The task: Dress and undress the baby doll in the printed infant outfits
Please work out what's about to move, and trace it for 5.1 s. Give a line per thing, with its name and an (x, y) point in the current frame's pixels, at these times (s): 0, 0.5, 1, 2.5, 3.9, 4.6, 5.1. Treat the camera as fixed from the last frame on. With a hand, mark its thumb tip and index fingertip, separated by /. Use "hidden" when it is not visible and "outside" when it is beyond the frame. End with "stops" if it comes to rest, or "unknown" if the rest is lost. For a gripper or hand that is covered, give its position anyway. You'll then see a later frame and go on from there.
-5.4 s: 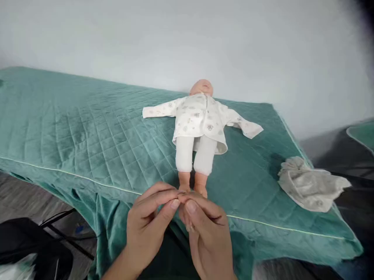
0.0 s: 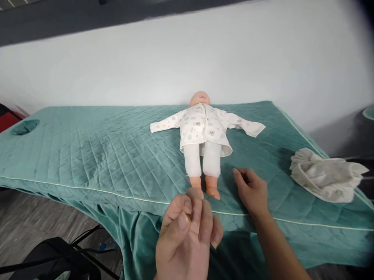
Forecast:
printed white baby shirt: (204, 126) (204, 126) (204, 126) (225, 128) (225, 127) (228, 127) (230, 125)
left hand: (188, 214)/(190, 218) (185, 200)/(189, 205) (188, 191)/(181, 202) (158, 135)/(156, 134) (151, 128)/(150, 119) (154, 127)/(151, 129) (172, 154)/(174, 156)
right hand: (233, 170)/(235, 177) (233, 170)/(235, 177) (233, 170)/(236, 178) (256, 129)/(263, 127) (271, 120)/(269, 121) (261, 161)/(260, 157) (324, 195)/(319, 192)

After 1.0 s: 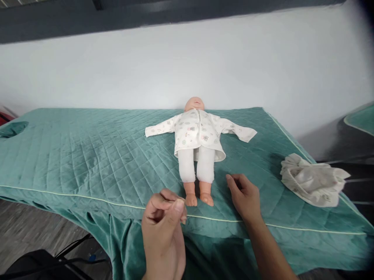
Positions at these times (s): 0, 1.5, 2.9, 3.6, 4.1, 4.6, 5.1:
printed white baby shirt: (199, 131) (219, 133) stops
printed white baby pants: (314, 180) (314, 180) (314, 180) (314, 180) (313, 181) (257, 180) (217, 220)
left hand: (179, 199)/(172, 211) (153, 139)/(151, 138) (146, 132)/(145, 123) (149, 131)/(146, 133) (167, 159)/(168, 161) (179, 165)/(180, 159) (229, 222)/(225, 175)
right hand: (227, 176)/(229, 184) (248, 134)/(255, 133) (262, 126)/(261, 127) (253, 166)/(252, 162) (312, 200)/(307, 197) (258, 182)/(254, 178) unknown

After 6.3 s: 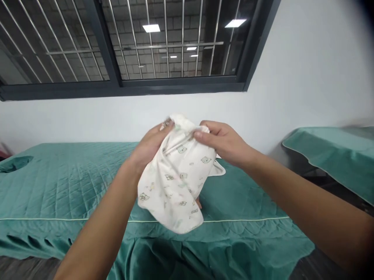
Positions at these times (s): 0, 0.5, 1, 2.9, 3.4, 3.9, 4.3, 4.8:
printed white baby pants: (177, 173) (183, 175) (202, 197) (198, 192) (193, 213) (195, 200) (189, 185) (189, 180)
left hand: (180, 123)/(186, 126) (183, 136)/(189, 139) (209, 188)/(202, 186) (198, 174)/(197, 169) (194, 196)/(195, 192) (201, 190)/(202, 186) (190, 168)/(189, 167) (191, 164)/(189, 162)
right hand: (195, 132)/(201, 141) (190, 172)/(185, 173) (207, 143)/(210, 149) (207, 169)/(195, 170) (199, 199)/(198, 195) (205, 186)/(204, 184) (199, 172)/(199, 174) (199, 166)/(200, 166)

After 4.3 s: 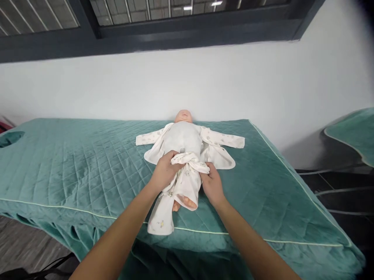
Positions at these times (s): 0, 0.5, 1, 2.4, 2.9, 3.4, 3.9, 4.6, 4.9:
printed white baby pants: (182, 183) (185, 176) (176, 183) (173, 183) (176, 180) (175, 185) (179, 184) (183, 187) (185, 197)
left hand: (185, 163)/(184, 159) (187, 157)/(186, 153) (173, 166)/(173, 161) unknown
right hand: (198, 167)/(199, 169) (200, 159)/(202, 158) (178, 171)/(177, 163) (172, 174)/(165, 165) (172, 156)/(172, 155) (172, 171)/(169, 169) (173, 163)/(170, 161) (177, 174)/(176, 174) (179, 180)/(181, 180)

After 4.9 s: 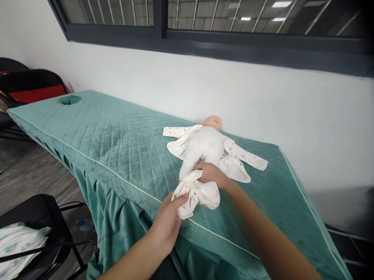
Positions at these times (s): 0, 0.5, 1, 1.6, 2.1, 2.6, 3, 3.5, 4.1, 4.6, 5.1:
printed white baby pants: (196, 193) (189, 194) (193, 190) (193, 175) (196, 175) stops
left hand: (191, 192)/(191, 189) (177, 191)/(173, 192) (178, 188)/(180, 184) (182, 152)/(186, 149) (182, 154)/(186, 150) (180, 152)/(184, 145) (180, 138)/(180, 138) (179, 137)/(177, 139) (174, 134)/(170, 136) (168, 140)/(166, 137) (177, 149)/(181, 148)
right hand: (195, 176)/(197, 177) (191, 179)/(195, 180) (195, 175)/(193, 175) (199, 164)/(200, 165) (215, 153)/(211, 156) (223, 157)/(222, 161) (227, 155)/(233, 149) (250, 152)/(249, 154) (252, 161)/(254, 163) (228, 157)/(227, 159) (218, 165)/(221, 173)

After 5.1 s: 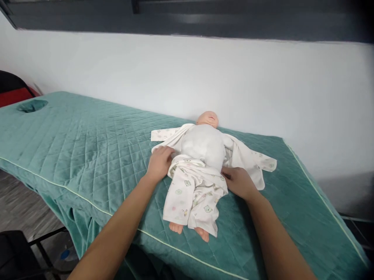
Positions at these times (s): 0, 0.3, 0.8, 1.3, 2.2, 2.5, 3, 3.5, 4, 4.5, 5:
printed white baby pants: (195, 192) (195, 192) (198, 193) (197, 196) (194, 203) (196, 202) (199, 193) (196, 187) (198, 187) (199, 191) (198, 185)
left hand: (168, 157)/(174, 155) (178, 164)/(181, 163) (179, 166)/(181, 169) (180, 161)/(180, 162) (183, 175)/(182, 171) (183, 172)/(180, 170) (182, 157)/(177, 158) (182, 146)/(179, 147) (183, 150)/(185, 145) (201, 156)/(197, 147) (186, 140)/(181, 141)
right hand: (220, 173)/(224, 182) (219, 177)/(219, 184) (216, 177)/(216, 184) (222, 173)/(225, 177) (199, 183)/(203, 184) (208, 185)/(211, 182) (233, 162)/(232, 158) (224, 166)/(226, 158) (217, 146)/(215, 144) (218, 150)/(214, 147) (217, 152)/(217, 152)

